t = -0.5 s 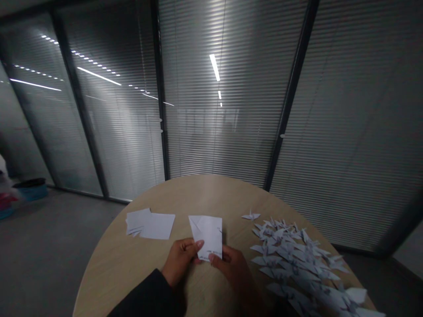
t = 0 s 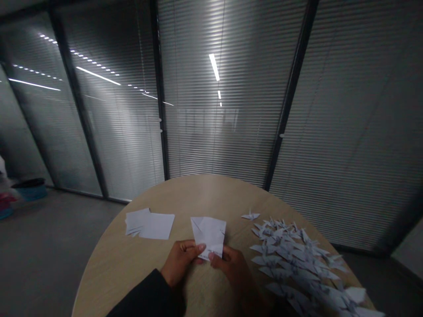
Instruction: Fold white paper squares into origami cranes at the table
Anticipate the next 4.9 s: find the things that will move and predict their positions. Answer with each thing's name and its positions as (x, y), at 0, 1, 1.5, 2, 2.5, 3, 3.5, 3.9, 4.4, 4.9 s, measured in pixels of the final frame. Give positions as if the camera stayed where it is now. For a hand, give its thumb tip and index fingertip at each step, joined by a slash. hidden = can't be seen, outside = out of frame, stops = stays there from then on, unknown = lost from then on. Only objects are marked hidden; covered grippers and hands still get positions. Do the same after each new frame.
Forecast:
creased white origami paper: (209, 236) (215, 238) (211, 243) (206, 251) (206, 256) (199, 260) (196, 259) (196, 258) (200, 262) (205, 270)
left hand: (207, 245)/(209, 254) (209, 246)/(206, 263) (208, 241)/(210, 246) (201, 233)/(205, 240) (201, 235)/(206, 243) (199, 233)/(198, 246) (197, 233)/(197, 245) (197, 232)/(199, 240) (204, 240)/(201, 243) (202, 237)/(204, 234)
right hand: (209, 255)/(206, 257) (212, 247)/(212, 249) (209, 252)/(207, 250) (214, 242)/(210, 237) (219, 242)/(211, 233) (217, 255)/(203, 238) (212, 257)/(198, 244) (213, 259)/(197, 244) (206, 251)/(204, 256) (201, 266)/(200, 271)

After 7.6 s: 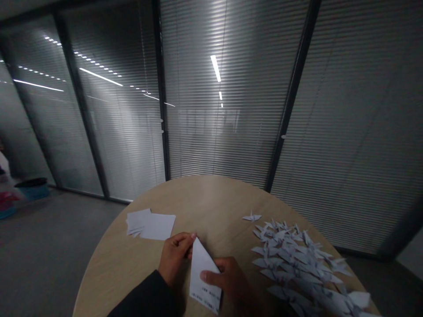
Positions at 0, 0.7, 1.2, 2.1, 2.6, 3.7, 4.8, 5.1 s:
creased white origami paper: (204, 277) (203, 279) (204, 277) (205, 275) (205, 273) (205, 277) (201, 265) (201, 264)
left hand: (200, 232)/(195, 248) (196, 232)/(189, 252) (199, 233)/(197, 249) (207, 245)/(207, 257) (207, 247)/(204, 249) (214, 253)/(206, 250) (205, 242)/(197, 236) (203, 238)/(194, 233)
right hand: (202, 276)/(200, 278) (200, 279)/(199, 279) (200, 277)/(200, 278) (202, 273)/(199, 274) (203, 271)/(202, 275) (211, 256)/(210, 265) (209, 256)/(204, 263) (211, 256)/(206, 264)

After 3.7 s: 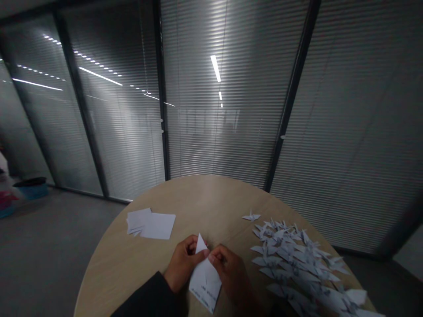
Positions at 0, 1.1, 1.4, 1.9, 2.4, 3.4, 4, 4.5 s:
creased white origami paper: (205, 275) (201, 263) (201, 262) (203, 260) (205, 263) (201, 271) (210, 254) (211, 246)
left hand: (214, 251)/(206, 248) (205, 240)/(197, 234) (203, 237)/(194, 231) (200, 233)/(196, 234) (201, 235)/(198, 239) (194, 228)/(194, 239) (214, 273)/(200, 222) (205, 255)/(202, 223)
right hand: (211, 254)/(210, 263) (209, 254)/(204, 261) (211, 254)/(206, 262) (215, 253)/(213, 266) (212, 251)/(208, 262) (208, 258)/(206, 272) (221, 243)/(214, 246) (223, 244)/(216, 238)

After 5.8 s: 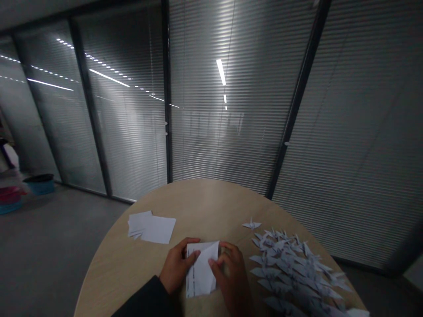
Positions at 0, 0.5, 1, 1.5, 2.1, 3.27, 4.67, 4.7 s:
creased white origami paper: (202, 269) (204, 271) (203, 277) (209, 263) (205, 266) (205, 266) (203, 271) (203, 271)
left hand: (202, 252)/(200, 243) (205, 254)/(201, 248) (205, 254)/(202, 247) (206, 256)/(202, 246) (200, 250)/(200, 251) (200, 244)/(197, 261) (201, 246)/(197, 257) (201, 246)/(197, 257)
right hand: (212, 259)/(214, 267) (217, 256)/(219, 244) (212, 260)/(208, 257) (220, 253)/(217, 250) (214, 255)/(209, 256) (214, 256)/(209, 258) (211, 259)/(209, 250) (212, 259)/(208, 253)

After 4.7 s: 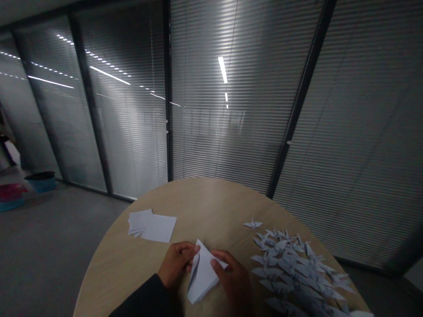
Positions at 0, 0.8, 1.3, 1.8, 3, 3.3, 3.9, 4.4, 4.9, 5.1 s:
creased white origami paper: (204, 271) (210, 277) (209, 251) (208, 254) (212, 276) (211, 279) (210, 272) (209, 271) (209, 275) (209, 277)
left hand: (202, 246)/(197, 257) (205, 248)/(201, 252) (200, 242)/(195, 243) (199, 241)/(199, 249) (196, 237)/(206, 260) (209, 266)/(205, 262) (207, 257)/(205, 258) (207, 253)/(205, 263) (210, 256)/(203, 265) (211, 257)/(205, 268)
right hand: (213, 258)/(209, 252) (213, 258)/(213, 247) (221, 249)/(218, 243) (218, 253)/(213, 245) (216, 257)/(216, 263) (215, 260)/(214, 251) (217, 259)/(216, 249) (217, 259)/(213, 252) (215, 260)/(212, 257) (215, 262)/(211, 260)

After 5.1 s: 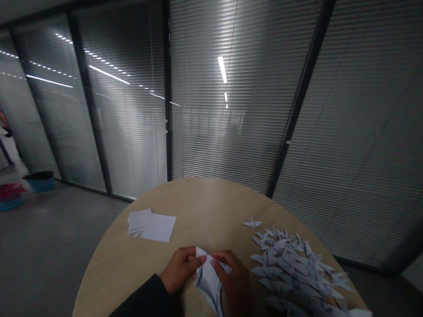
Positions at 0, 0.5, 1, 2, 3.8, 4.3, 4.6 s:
creased white origami paper: (209, 276) (207, 278) (202, 259) (208, 253) (207, 241) stops
left hand: (210, 256)/(205, 267) (207, 253)/(207, 258) (198, 239)/(195, 248) (192, 236)/(196, 225) (197, 243)/(194, 234) stops
right hand: (214, 261)/(210, 259) (210, 266)/(205, 265) (215, 255)/(211, 244) (218, 252)/(216, 247) (224, 245)/(223, 244) (225, 249)/(219, 241) (228, 245)/(222, 239)

